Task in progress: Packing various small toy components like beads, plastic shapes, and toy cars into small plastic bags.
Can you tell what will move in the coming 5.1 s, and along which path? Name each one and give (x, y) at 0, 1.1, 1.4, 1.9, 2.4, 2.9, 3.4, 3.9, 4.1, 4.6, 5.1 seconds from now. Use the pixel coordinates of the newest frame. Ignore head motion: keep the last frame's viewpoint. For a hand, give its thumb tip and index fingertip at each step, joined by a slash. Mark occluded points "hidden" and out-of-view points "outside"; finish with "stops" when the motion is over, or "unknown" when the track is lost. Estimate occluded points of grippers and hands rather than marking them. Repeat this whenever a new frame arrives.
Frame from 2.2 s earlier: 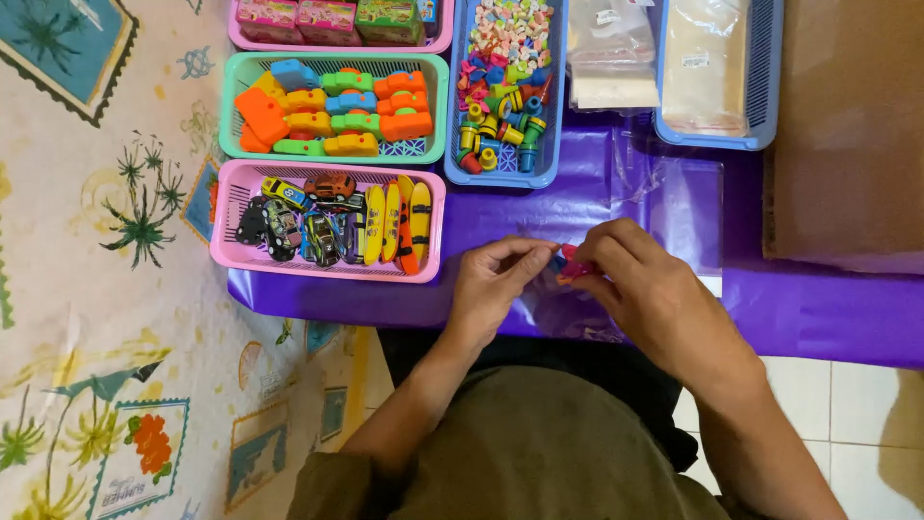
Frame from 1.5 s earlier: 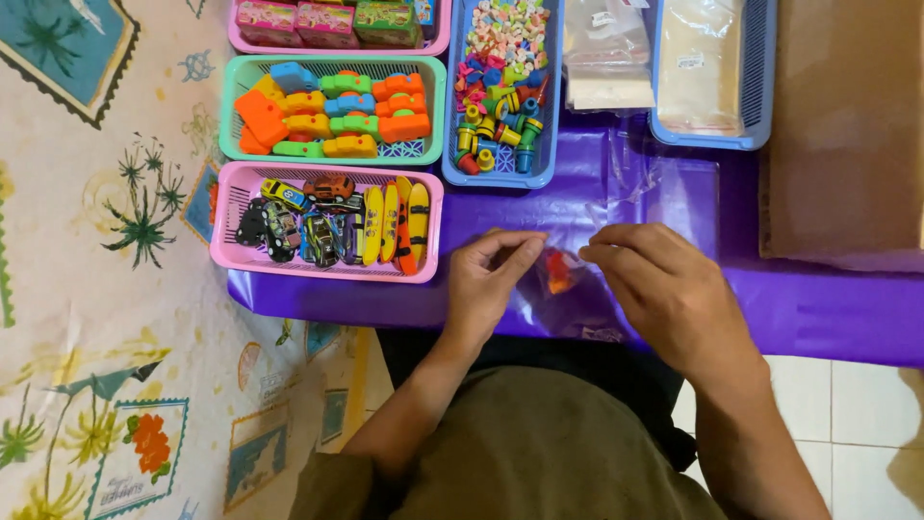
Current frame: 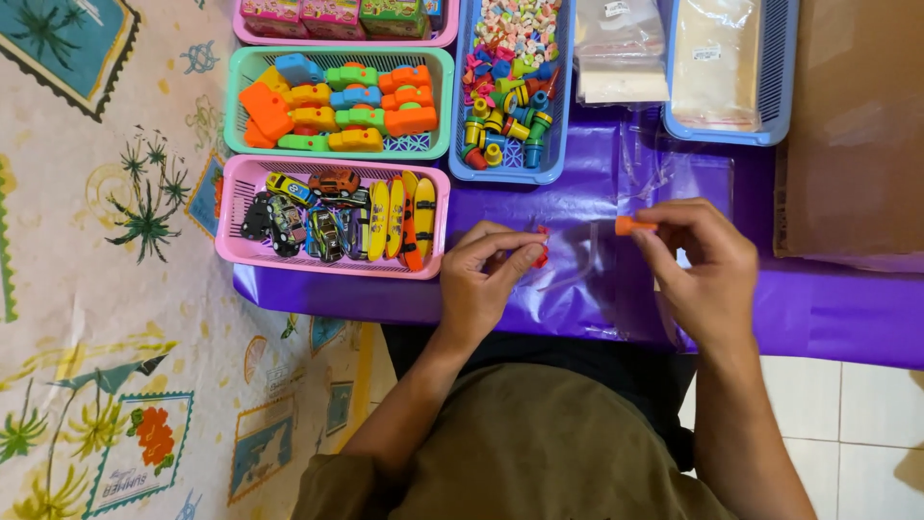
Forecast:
small clear plastic bag: (552, 263) (560, 263) (564, 262) (560, 261) (565, 262) (566, 268) (565, 259) (561, 262) (561, 262) (565, 270) (565, 284)
pink and blue toy piece: (541, 251) (539, 230) (540, 229) (544, 229) (540, 232) (563, 274) (561, 268) (555, 268) (553, 268) (556, 280) (559, 295)
orange plastic peg: (632, 225) (556, 253) (552, 262) (555, 255) (561, 275) (567, 295) (584, 262) (574, 271) (572, 271) (581, 283) (582, 299)
left hand: (543, 246)/(543, 235) (552, 247)/(558, 239) (544, 241)/(551, 234) (551, 246)/(554, 235) (555, 254)/(557, 241) (558, 277)/(567, 239) (545, 240)/(553, 230) (557, 253)/(558, 221) (554, 252)/(549, 220) (553, 255)/(556, 232) (542, 259)/(560, 250)
right hand: (632, 228)/(641, 215) (565, 251)/(566, 244) (608, 244)/(594, 232) (579, 279)/(550, 243) (577, 268)/(570, 267) (624, 267)/(606, 249) (594, 244)/(598, 242) (579, 249)/(579, 246) (587, 246)/(588, 245) (585, 261)/(587, 268) (608, 258)/(601, 261)

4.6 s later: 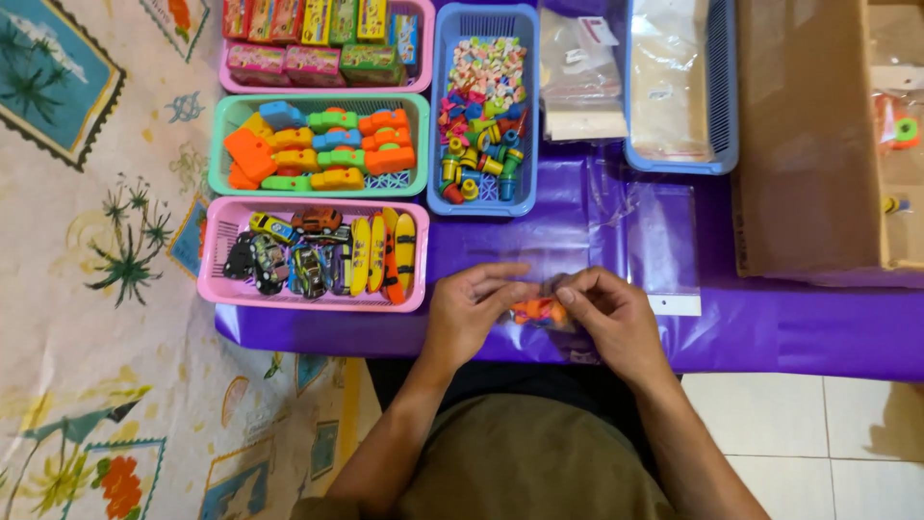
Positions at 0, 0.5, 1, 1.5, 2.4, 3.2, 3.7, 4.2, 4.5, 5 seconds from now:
small clear plastic bag: (541, 300) (542, 314) (540, 315) (542, 314) (530, 319) (532, 323) (529, 312) (539, 308) stops
pink and blue toy piece: (534, 311) (538, 325) (533, 328) (535, 331) hidden hidden (523, 326) (534, 328) stops
orange plastic peg: (557, 312) (559, 328) (555, 333) (557, 331) (549, 335) (549, 338) (544, 327) (552, 329) (551, 321) (550, 320)
clear adhesive backing strip: hidden hidden hidden hidden hidden hidden (559, 288) (598, 249) (629, 215) (605, 180)
left hand: (529, 286)/(531, 264) (518, 290)/(535, 281) (516, 285)/(523, 273) (515, 281)/(519, 271) (516, 296)/(527, 280) (525, 297)/(537, 281) (511, 285)/(521, 270) (502, 276)/(511, 259) stops
right hand: (560, 291)/(563, 297) (582, 287)/(576, 290) (572, 298)/(567, 304) (614, 273)/(621, 281) (527, 285)/(522, 281) (533, 280)/(534, 286) (570, 260)/(569, 255) (645, 236)/(641, 231) (657, 205)/(655, 198) (614, 158)/(611, 149)

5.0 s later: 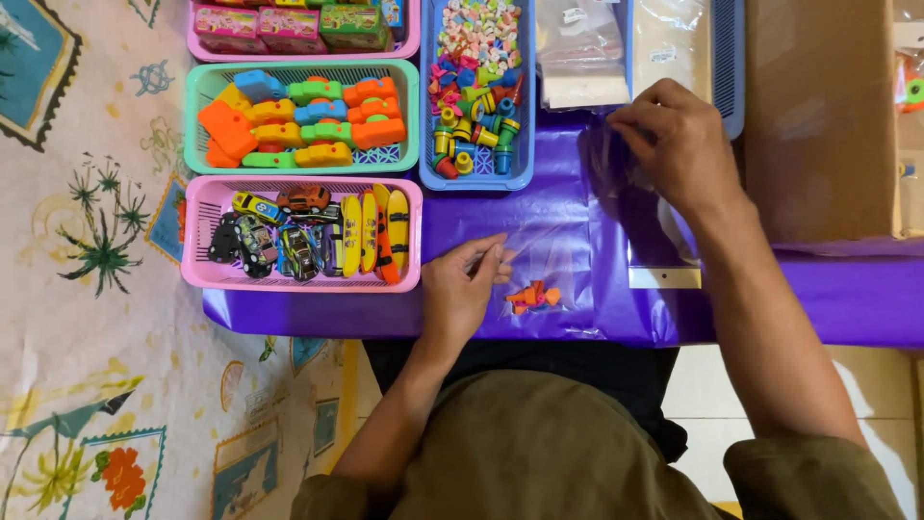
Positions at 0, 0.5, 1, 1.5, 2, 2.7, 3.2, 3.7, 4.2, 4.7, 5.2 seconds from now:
pink and blue toy piece: (533, 298) (532, 296) (528, 296) (531, 309) (533, 306) (537, 305) (543, 297) (543, 291) (547, 287) stops
orange plastic peg: (552, 296) (551, 296) (547, 294) (550, 308) (551, 306) (556, 309) (561, 300) (564, 292) (567, 287) stops
left hand: (498, 249)/(504, 233) (496, 246)/(505, 228) (499, 249)/(503, 225) (519, 257)/(507, 222) (510, 249)/(502, 215) (510, 254)/(507, 214) (510, 245)/(515, 228) (510, 239)/(511, 232) (510, 240)/(516, 232) (507, 239)/(515, 238) (504, 246)/(510, 246)
right hand: (616, 125)/(613, 115) (633, 137)/(618, 119) (557, 258)/(562, 233) (575, 273)/(571, 250) (571, 258)/(569, 234) (568, 263)/(564, 227) (572, 251)/(568, 232) (579, 240)/(579, 232) (578, 234)/(569, 224) stops

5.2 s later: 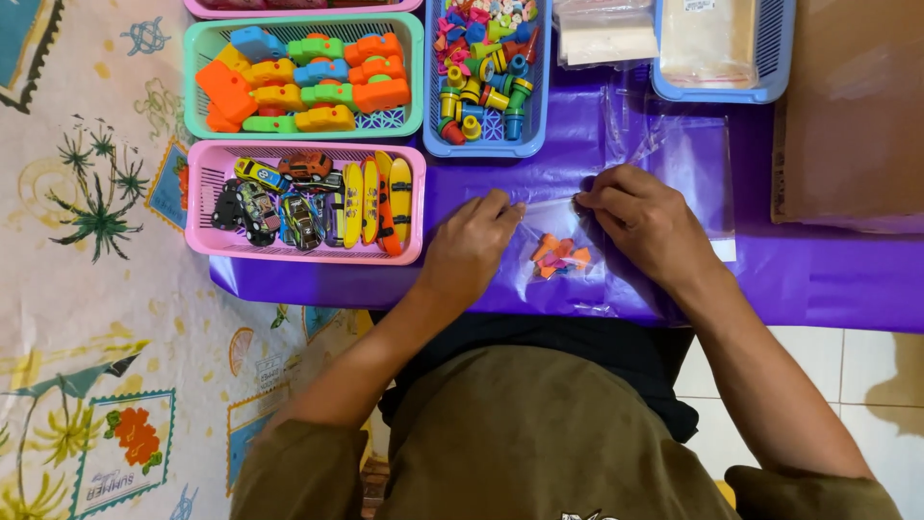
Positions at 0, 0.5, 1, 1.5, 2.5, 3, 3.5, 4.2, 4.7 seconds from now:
pink and blue toy piece: (559, 259) (558, 259) (557, 258) (555, 256) (552, 258) (554, 252) (545, 254) (540, 251) (539, 250)
orange plastic peg: (580, 256) (581, 258) (581, 258) (578, 255) (573, 257) (573, 250) (564, 256) stops
left hand: (511, 215)/(518, 215) (514, 219)/(514, 219) (510, 222)/(505, 234) (510, 230)/(504, 220) (493, 239)/(515, 206) (489, 241)/(511, 203) (507, 236)/(536, 211) (500, 238)/(524, 212) (495, 240)/(522, 210)
right hand: (592, 200)/(581, 199) (587, 205)/(579, 205) (591, 208)/(579, 204) (609, 219)/(581, 206) (619, 218)/(583, 199) (589, 223)/(560, 207) (577, 224)/(547, 211) (605, 212)/(577, 208) (591, 214)/(548, 203)

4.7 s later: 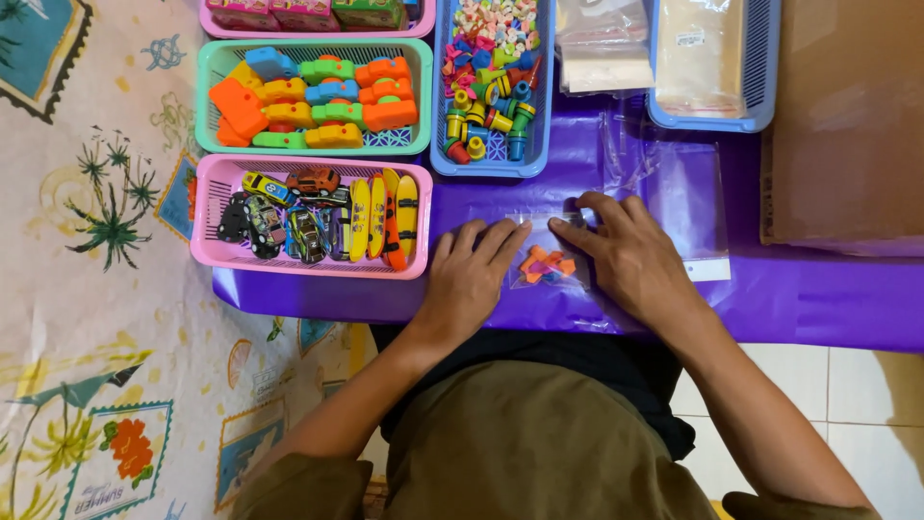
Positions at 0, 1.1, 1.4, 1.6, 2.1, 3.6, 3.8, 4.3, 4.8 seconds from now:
small clear plastic bag: (546, 257) (547, 254) (545, 255) (544, 255) (548, 255) (552, 254) (550, 259) (556, 257) (580, 258)
left hand: (500, 257)/(527, 228) (493, 253)/(520, 225) (495, 253)/(519, 227) (494, 254)/(520, 226) (493, 252)/(520, 226) (529, 230)/(514, 189) (532, 236)/(521, 207) (550, 243)/(547, 235) (568, 252)/(571, 243)
right hand: (594, 234)/(553, 223) (628, 229)/(584, 222) (582, 224)/(536, 220) (576, 233)/(536, 222) (632, 228)/(581, 221) (580, 223)/(576, 204) (568, 235)/(575, 218) (559, 250)/(563, 208) (605, 248)/(607, 223)

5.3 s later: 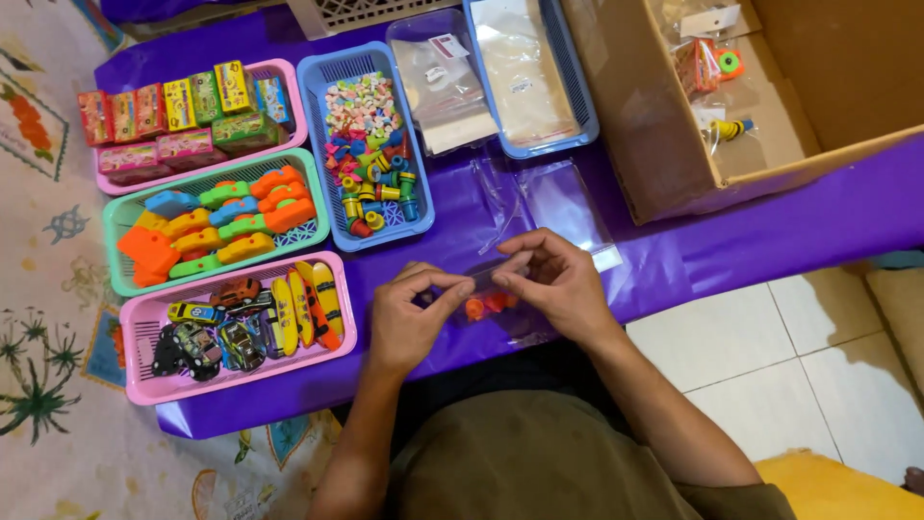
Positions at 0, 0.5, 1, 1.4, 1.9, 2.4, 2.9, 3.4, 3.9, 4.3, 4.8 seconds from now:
small clear plastic bag: (491, 293) (493, 294) (480, 292) (488, 296) (800, 52) (692, 48) stops
clear bag with white header: (445, 94) (445, 94) (445, 94) (445, 94) (445, 94) (445, 94) (445, 94) (445, 94) (445, 94) (433, 90) (461, 243)
left hand: (469, 284)/(468, 279) (466, 284)/(468, 282) (460, 286)/(459, 277) (451, 275)/(458, 264) (454, 277)/(458, 258) (453, 272)/(456, 256) (439, 269)/(441, 250) (436, 268)/(440, 254) (433, 267)/(441, 253) (435, 267)/(443, 253) (435, 272)/(435, 253)
right hand: (497, 281)/(503, 248) (500, 279)/(500, 238) (494, 273)/(495, 242) (482, 307)/(482, 287) (785, 69)/(811, 60) (782, 58)/(776, 54) (483, 165)/(466, 154) (448, 110)/(434, 99) (440, 113)/(438, 109) (437, 97)/(434, 95) (480, 205)/(475, 192)

